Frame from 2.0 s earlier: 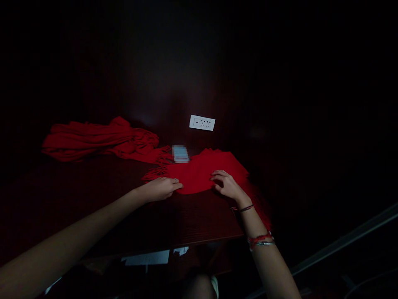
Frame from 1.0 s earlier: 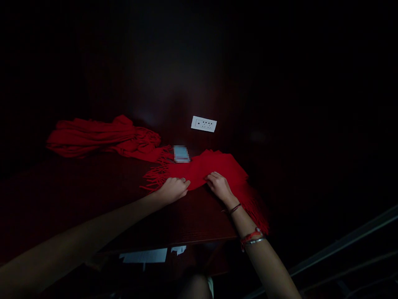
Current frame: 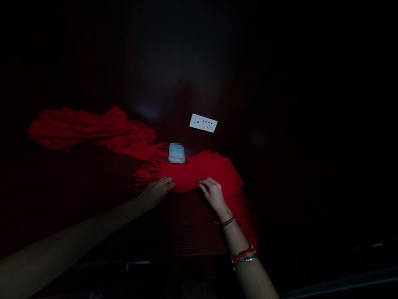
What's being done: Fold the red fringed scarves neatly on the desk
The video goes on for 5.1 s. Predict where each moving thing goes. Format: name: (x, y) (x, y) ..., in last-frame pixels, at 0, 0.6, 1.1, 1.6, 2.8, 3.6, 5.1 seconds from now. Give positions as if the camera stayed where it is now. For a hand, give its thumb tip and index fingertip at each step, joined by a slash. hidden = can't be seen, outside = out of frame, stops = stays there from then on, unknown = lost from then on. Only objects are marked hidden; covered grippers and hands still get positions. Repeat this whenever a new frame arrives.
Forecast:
red fringed scarf: (188, 174) (189, 176) (185, 180) (183, 179) (188, 164) (212, 173) hidden
left hand: (168, 189)/(174, 189) (168, 190)/(174, 192) (172, 186)/(178, 175) (171, 188)/(171, 175) (180, 150)/(181, 153) (203, 162)/(199, 158) (188, 172)/(191, 170)
right hand: (200, 184)/(197, 184) (202, 188)/(199, 188) (193, 194)/(191, 182) (182, 205)/(186, 192) (191, 170)/(187, 168) (217, 170)/(220, 163) unknown

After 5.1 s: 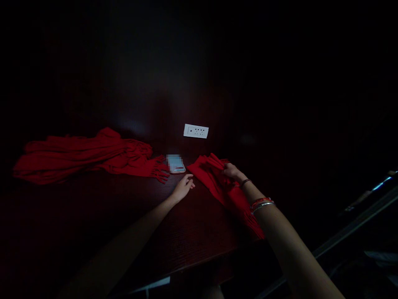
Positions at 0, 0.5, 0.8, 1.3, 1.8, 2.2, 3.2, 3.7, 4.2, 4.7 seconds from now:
red fringed scarf: hidden (212, 173) (201, 170) (176, 163) (108, 207) (106, 204) (115, 200) (107, 203) (121, 198) (124, 198)
left hand: (192, 180)/(194, 177) (193, 181)/(195, 177) (193, 180)/(195, 177) (157, 165)/(165, 163) (63, 195)/(52, 191) (88, 182)/(92, 175) (66, 179)/(78, 173) (74, 182)/(84, 175) (83, 183)/(86, 168) (103, 190)/(103, 171)

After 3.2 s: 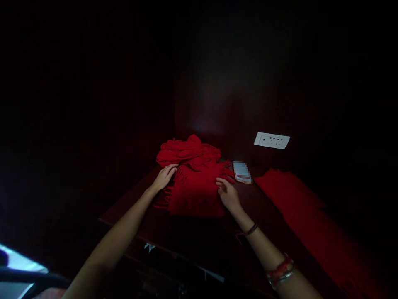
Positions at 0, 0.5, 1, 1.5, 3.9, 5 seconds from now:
left hand: (175, 169)/(179, 166) (178, 172)/(182, 168) (182, 175)/(184, 165) (191, 182)/(191, 168) (233, 190)/(233, 190) (260, 218)/(255, 201)
right hand: (220, 188)/(213, 179) (198, 192)/(195, 192) (238, 171)/(237, 170) (212, 179)/(213, 176) unknown

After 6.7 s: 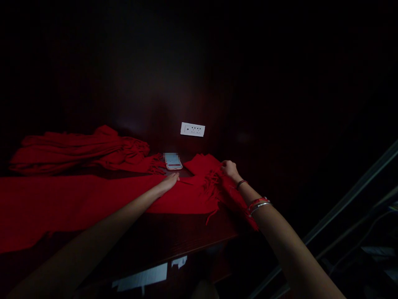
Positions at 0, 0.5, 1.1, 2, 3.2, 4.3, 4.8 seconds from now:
red fringed scarf: (109, 199) (108, 199) (124, 196) (108, 199) (102, 200) (99, 199) (102, 200)
left hand: (179, 173)/(179, 181) (186, 184)/(187, 178) (185, 184)/(190, 185) (191, 195)/(193, 182) (191, 183)/(191, 183) (189, 180)/(189, 178) (193, 182)/(193, 183)
right hand: (223, 168)/(219, 167) (203, 185)/(201, 176) (218, 176)/(214, 179) (210, 172)/(212, 173) (206, 189)/(202, 187) (200, 185)/(199, 188) (199, 186)/(205, 183)

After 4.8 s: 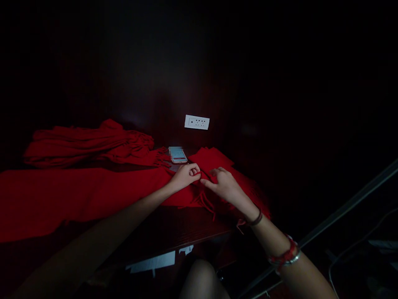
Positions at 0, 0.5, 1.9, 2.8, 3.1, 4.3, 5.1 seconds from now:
red fringed scarf: (112, 192) (113, 193) (123, 188) (115, 193) (116, 192) (116, 190) (105, 191)
left hand: (199, 175)/(198, 175) (197, 173)/(199, 172) (172, 164)/(172, 165) (172, 191)/(189, 184) (178, 183)/(181, 185) (177, 184)/(175, 186) (177, 191)/(172, 194)
right hand: (205, 179)/(211, 176) (222, 164)/(220, 169) (222, 161)/(221, 162) (222, 189)/(216, 187) (223, 185)/(220, 184) (230, 180)/(226, 183) (218, 190)/(215, 189)

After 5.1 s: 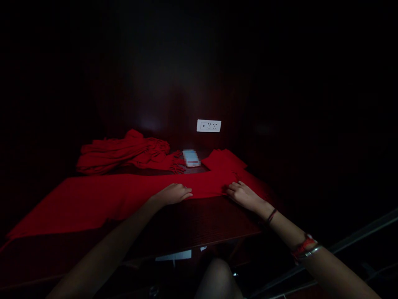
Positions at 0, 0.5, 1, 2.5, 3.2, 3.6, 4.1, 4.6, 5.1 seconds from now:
red fringed scarf: (134, 194) (145, 193) (155, 198) (158, 197) (157, 198) (155, 197) (150, 195) (156, 198) (155, 197)
left hand: (192, 195)/(188, 197) (182, 206)/(181, 204) (169, 190)/(168, 179) unknown
right hand: (231, 195)/(227, 194) (238, 196)/(236, 198) (217, 177)/(213, 171) (234, 167)/(233, 168) (236, 172)/(234, 169) (208, 174)/(207, 172) (187, 188)/(185, 183) stops

